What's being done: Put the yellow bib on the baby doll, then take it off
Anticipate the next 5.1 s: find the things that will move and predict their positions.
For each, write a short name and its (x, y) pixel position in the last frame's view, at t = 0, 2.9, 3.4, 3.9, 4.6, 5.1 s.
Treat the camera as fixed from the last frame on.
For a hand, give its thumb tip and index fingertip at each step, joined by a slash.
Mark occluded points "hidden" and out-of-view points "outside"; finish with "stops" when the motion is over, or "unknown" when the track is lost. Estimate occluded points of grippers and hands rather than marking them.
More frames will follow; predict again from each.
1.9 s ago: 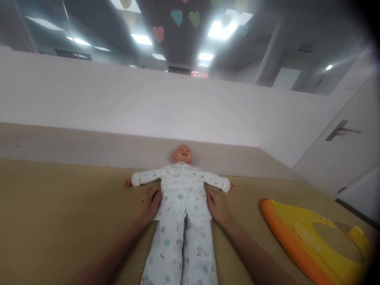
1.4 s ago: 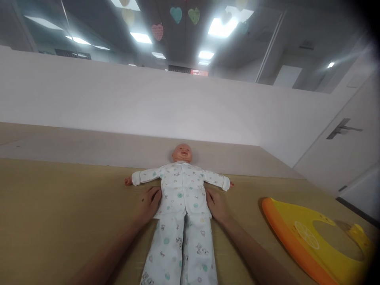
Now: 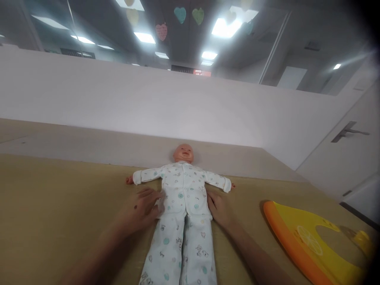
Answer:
yellow bib with orange pocket: (309, 239) (307, 237) (255, 179) (217, 166) (219, 192) (193, 167)
right hand: (208, 195)/(202, 198) (367, 240)/(378, 248) (273, 139)/(269, 140) (226, 113)/(223, 113) (240, 109)/(236, 113) (230, 131)/(229, 132)

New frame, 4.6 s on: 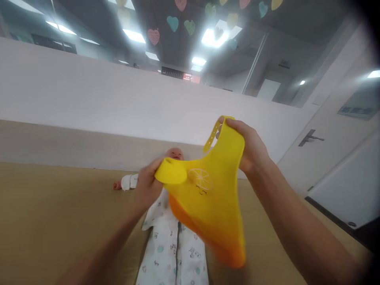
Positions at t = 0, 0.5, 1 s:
yellow bib with orange pocket: (208, 194) (185, 171) (182, 181)
left hand: (171, 171)/(176, 165) (168, 149)/(169, 157) (169, 153)/(170, 157)
right hand: (225, 121)/(223, 124) (218, 138)/(216, 139) (212, 140)/(209, 139)

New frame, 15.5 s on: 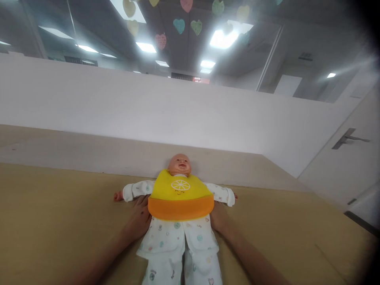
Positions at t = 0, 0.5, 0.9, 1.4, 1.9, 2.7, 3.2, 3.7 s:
left hand: (151, 209)/(160, 205) (149, 208)/(158, 203) (152, 220)/(161, 206) (158, 228)/(165, 216) (149, 210)/(156, 204) unknown
right hand: (203, 209)/(197, 202) (207, 218)/(204, 199) (206, 227)/(202, 206) (210, 211)/(207, 208) (212, 216)/(205, 208) unknown

